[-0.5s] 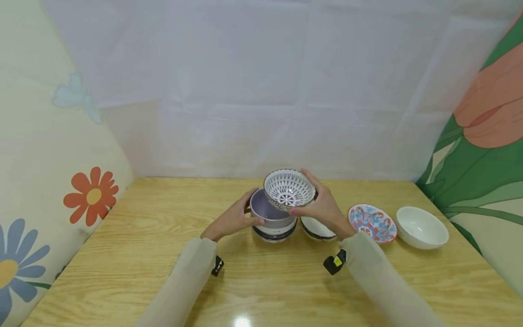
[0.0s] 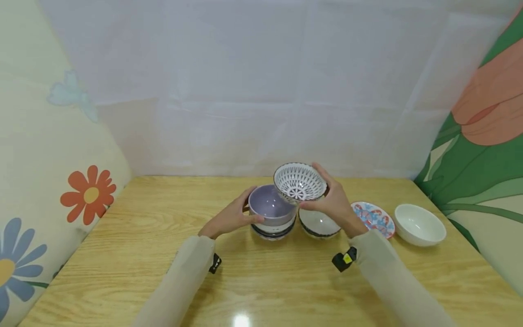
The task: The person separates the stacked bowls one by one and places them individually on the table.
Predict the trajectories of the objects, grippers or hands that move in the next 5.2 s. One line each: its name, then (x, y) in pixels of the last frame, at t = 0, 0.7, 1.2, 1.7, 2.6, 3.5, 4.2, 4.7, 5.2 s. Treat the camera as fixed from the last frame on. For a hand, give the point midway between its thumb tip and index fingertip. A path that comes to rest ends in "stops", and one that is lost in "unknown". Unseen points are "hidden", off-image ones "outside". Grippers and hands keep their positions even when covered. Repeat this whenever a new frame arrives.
white bowl with black dash pattern: (300, 184) (323, 192) (324, 213) (313, 235) (278, 270) (269, 273) stops
right hand: (298, 183) (320, 191) (322, 211) (312, 234) (278, 265) (268, 268) (281, 244) (275, 204) (270, 204)

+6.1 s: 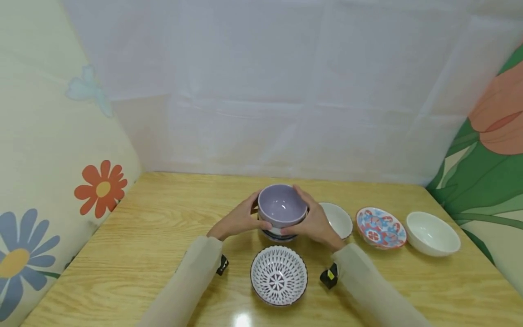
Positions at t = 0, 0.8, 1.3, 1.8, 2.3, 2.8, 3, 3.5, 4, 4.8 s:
purple bowl: (283, 205) (305, 202) (328, 223) (346, 248) (350, 267) (345, 272) stops
right hand: (279, 207) (303, 204) (325, 225) (344, 250) (347, 268) (343, 273) (344, 274) (346, 276) (346, 277) (338, 256)

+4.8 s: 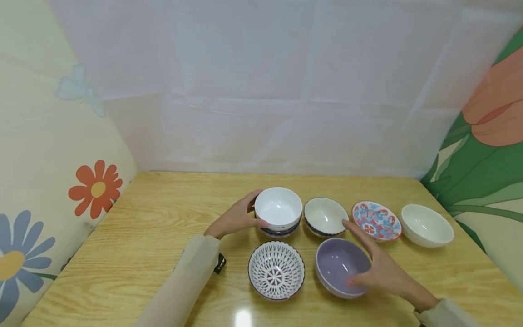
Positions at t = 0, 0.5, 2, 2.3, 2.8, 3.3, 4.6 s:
white bowl with small floral print: (279, 209) (279, 209) (278, 208) (278, 207) (279, 208) (281, 198) (340, 199)
right hand: (335, 250) (313, 219) (276, 207) (275, 208) (275, 207) (278, 199) (336, 200)

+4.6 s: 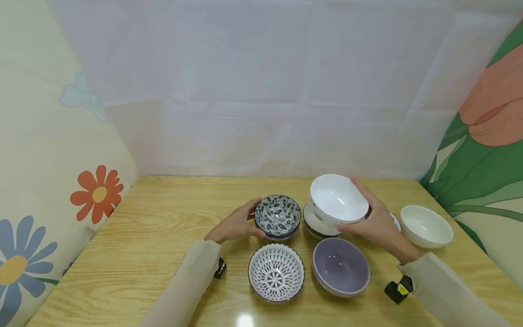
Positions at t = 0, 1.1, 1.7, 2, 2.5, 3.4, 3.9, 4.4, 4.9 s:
white bowl with small floral print: (338, 200) (391, 232) (404, 250) (406, 259) (403, 264) (402, 271) (400, 271) (391, 275) (391, 275)
right hand: (335, 201) (393, 236) (403, 253) (406, 259) (403, 263) (403, 270) (405, 269) (407, 252) (373, 227)

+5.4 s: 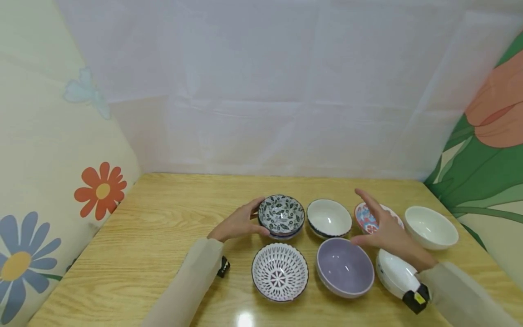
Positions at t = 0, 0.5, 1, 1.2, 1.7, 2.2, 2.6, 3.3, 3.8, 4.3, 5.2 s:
dark leaf-patterned bowl: (281, 215) (281, 215) (281, 215) (281, 215) (281, 215) (281, 215) (281, 215) (281, 211) (283, 209) (296, 197) (337, 198)
right hand: (344, 214) (316, 207) (308, 205) (305, 204) (292, 208) (284, 216) (281, 216) (277, 209) (279, 208) (293, 196) (334, 197)

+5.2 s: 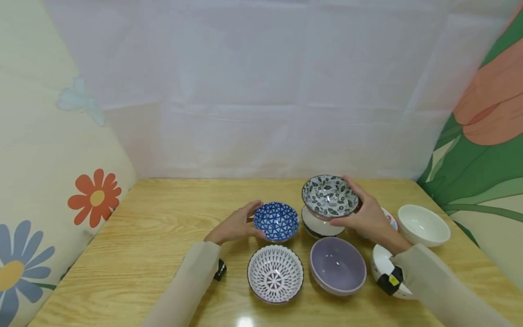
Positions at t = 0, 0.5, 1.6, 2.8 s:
dark leaf-patterned bowl: (330, 198) (357, 205) (432, 239) (465, 270)
right hand: (328, 197) (356, 204) (433, 239) (468, 270)

